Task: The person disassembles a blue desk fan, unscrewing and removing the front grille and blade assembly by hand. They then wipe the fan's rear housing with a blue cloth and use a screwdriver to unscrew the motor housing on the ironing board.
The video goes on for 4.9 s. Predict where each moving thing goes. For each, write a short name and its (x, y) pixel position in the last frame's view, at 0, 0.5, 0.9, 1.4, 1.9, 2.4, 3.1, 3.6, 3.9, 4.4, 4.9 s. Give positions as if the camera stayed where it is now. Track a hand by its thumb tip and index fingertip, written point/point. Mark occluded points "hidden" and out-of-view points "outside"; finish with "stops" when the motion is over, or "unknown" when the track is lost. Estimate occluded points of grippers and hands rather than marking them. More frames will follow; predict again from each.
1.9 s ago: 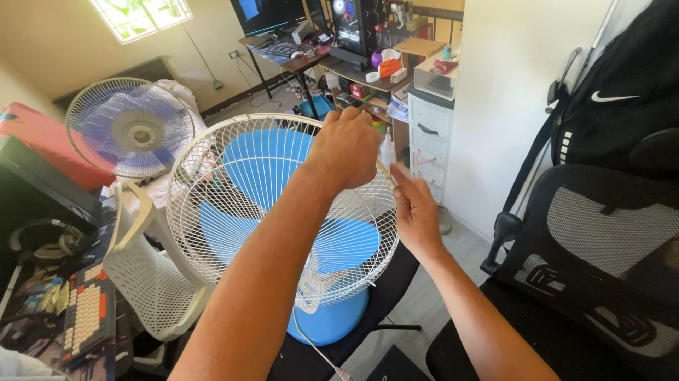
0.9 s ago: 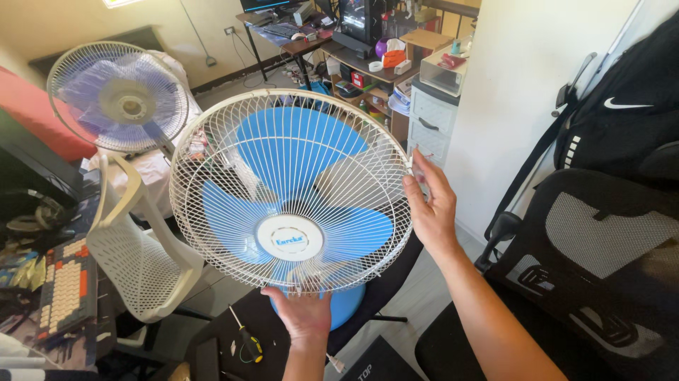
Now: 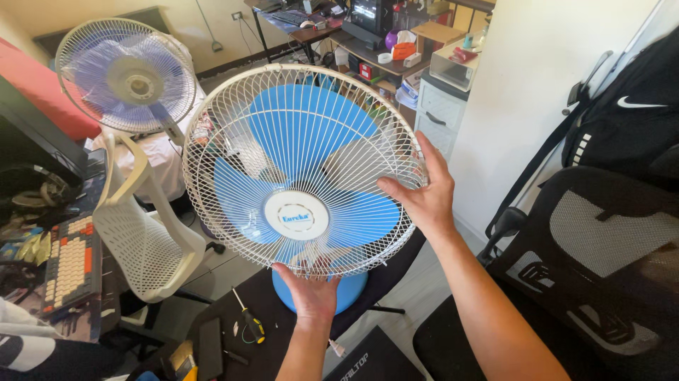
blue desk fan with white grille: (304, 182) (304, 178) (303, 180) (303, 180) (302, 181) (299, 181) (300, 182) (299, 183) (300, 181) (320, 182) (344, 175)
left hand: (271, 266)/(303, 246) (270, 276)/(305, 256) (304, 283)/(331, 266) (349, 272)/(345, 256) (353, 268)/(349, 256) (351, 267)/(348, 257) (353, 268)/(349, 253) (353, 269)/(347, 255) (352, 268)/(346, 253) (298, 272)/(299, 263) (267, 259)/(269, 250)
right hand: (381, 179)/(419, 132) (387, 258)/(384, 247) (379, 263)/(373, 253) (379, 257)/(375, 249) (381, 259)/(381, 252) (383, 260)/(380, 260) (359, 272)/(372, 246) (355, 264)/(388, 233) (358, 270)/(396, 233) (337, 305)/(348, 284) (300, 272)/(300, 262)

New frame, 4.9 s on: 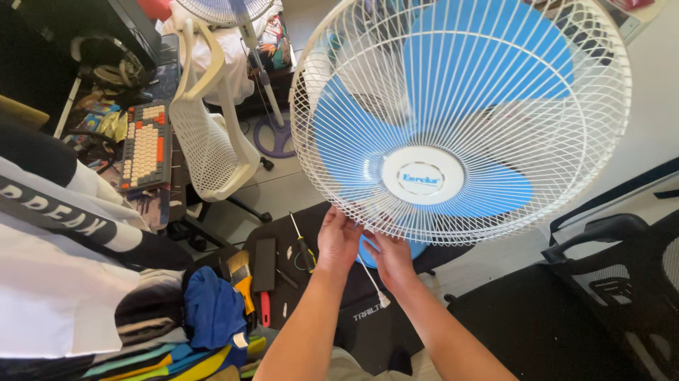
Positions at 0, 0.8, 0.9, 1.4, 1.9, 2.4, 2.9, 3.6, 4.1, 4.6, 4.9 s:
blue desk fan with white grille: (451, 125) (464, 134) (464, 134) (458, 128) (453, 127) (442, 127) (439, 128) (442, 123) (447, 135) (453, 135) (452, 141)
left hand: (341, 197)/(345, 188) (347, 204)/(346, 199) (347, 203)/(346, 199) (329, 202)/(347, 193) (322, 203)/(347, 201) (321, 201)/(339, 197) (301, 110)/(274, 90) outside outside (547, 67)/outside (542, 108)/(446, 42)
right hand: (373, 220)/(373, 209) (382, 240)/(385, 218) (401, 236)/(397, 218) (406, 223)/(403, 212) (400, 222)/(401, 208) (392, 222)/(396, 207) (508, 228)/(509, 186) outside (477, 31)/(463, 53) (426, 48)/(412, 68) (421, 65)/(406, 84)

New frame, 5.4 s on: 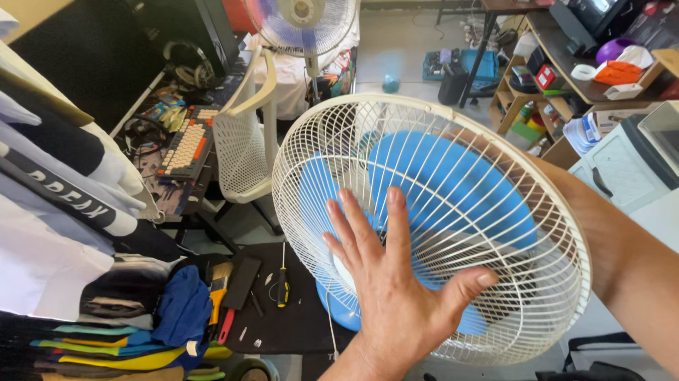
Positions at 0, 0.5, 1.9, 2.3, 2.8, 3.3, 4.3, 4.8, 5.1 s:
blue desk fan with white grille: (428, 233) (408, 269) outside outside outside outside outside outside outside
left hand: (491, 283)/(388, 194) (477, 375)/(310, 275) outside outside outside outside outside outside outside
right hand: (421, 167)/(404, 177) (383, 194)/(365, 204) outside outside outside outside outside outside outside

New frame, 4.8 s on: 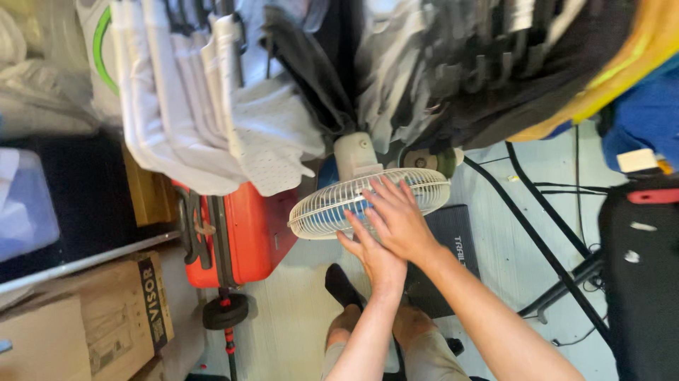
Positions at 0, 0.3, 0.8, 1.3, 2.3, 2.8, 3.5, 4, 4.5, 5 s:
blue desk fan with white grille: (366, 196) (398, 200) stops
rice cooker with green interior: (430, 161) (430, 161) (430, 161) (430, 161) (443, 250) (441, 315) outside outside outside outside
left hand: (399, 230)/(344, 213) (424, 265)/(403, 234) (439, 261)/(439, 232) (428, 240)/(424, 215) (419, 278)/(410, 249) (401, 324)/(392, 279) outside outside outside outside
right hand: (369, 213)/(366, 190) (429, 241)/(439, 218) (449, 231)/(462, 222) (427, 192)/(440, 192) (444, 278)/(457, 264) (448, 359)/(465, 339) outside outside outside outside

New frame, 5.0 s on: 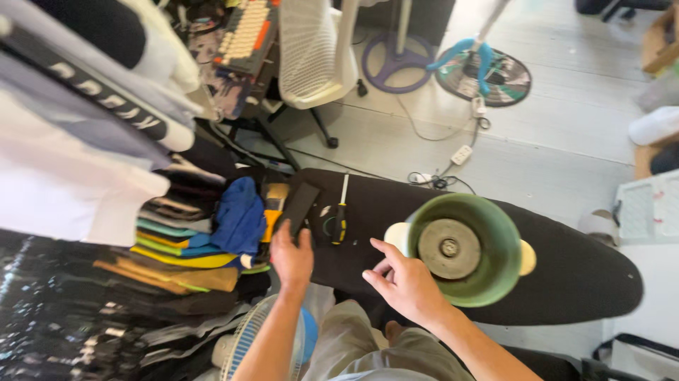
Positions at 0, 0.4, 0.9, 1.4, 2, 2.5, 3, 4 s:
blue cloth: (240, 217) (246, 213) (277, 210) (316, 205) (350, 225) (355, 245) (393, 263) (362, 244)
left hand: (307, 228)/(286, 217) (247, 223)/(221, 208) (276, 238)/(266, 229) (311, 231)/(304, 193) (329, 246)/(334, 220) (353, 217)/(352, 216) (399, 250)/(403, 219) (369, 225)/(376, 214)
right hand: (368, 277)/(373, 241) (315, 261)/(326, 226) (273, 218)/(273, 210) (319, 202)/(324, 185) (363, 185)/(339, 192) (377, 238)/(381, 222) (500, 229)/(502, 214) (497, 235)/(499, 213)

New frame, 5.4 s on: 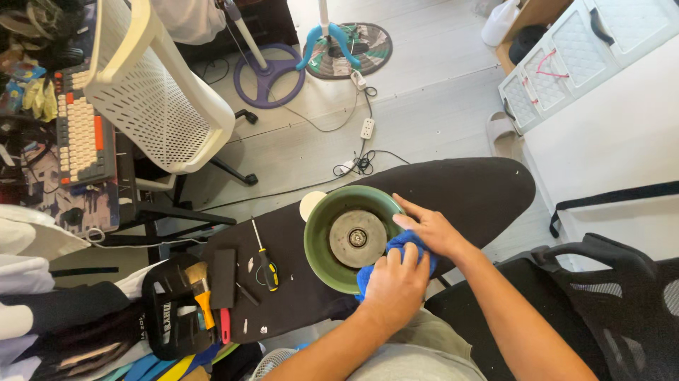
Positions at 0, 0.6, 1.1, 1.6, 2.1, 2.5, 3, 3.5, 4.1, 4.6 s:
rice cooker with green interior: (355, 239) (358, 237) (362, 233) (356, 238) (371, 229) (356, 246) (338, 257) (352, 243) (371, 235) (369, 234)
blue cloth: (395, 259) (374, 296) (388, 284) (300, 248) (293, 294) (180, 301) (169, 320) stops
left hand: (424, 281)/(424, 261) (406, 302)/(399, 292) (423, 300)/(418, 287) (292, 244)/(287, 219) (278, 287)/(281, 274) (183, 310)/(160, 291) (263, 269)/(247, 252) (312, 240)/(311, 223) (358, 206)/(359, 187) (368, 225)/(329, 191)
right hand: (398, 218)/(395, 198) (398, 215)/(387, 196) (402, 214)/(394, 199) (363, 270)/(374, 224) (350, 279)/(362, 277) (367, 257)/(377, 252) (390, 229)/(374, 231) (413, 221)/(401, 212) (418, 248)/(411, 246) (401, 265)/(396, 272)

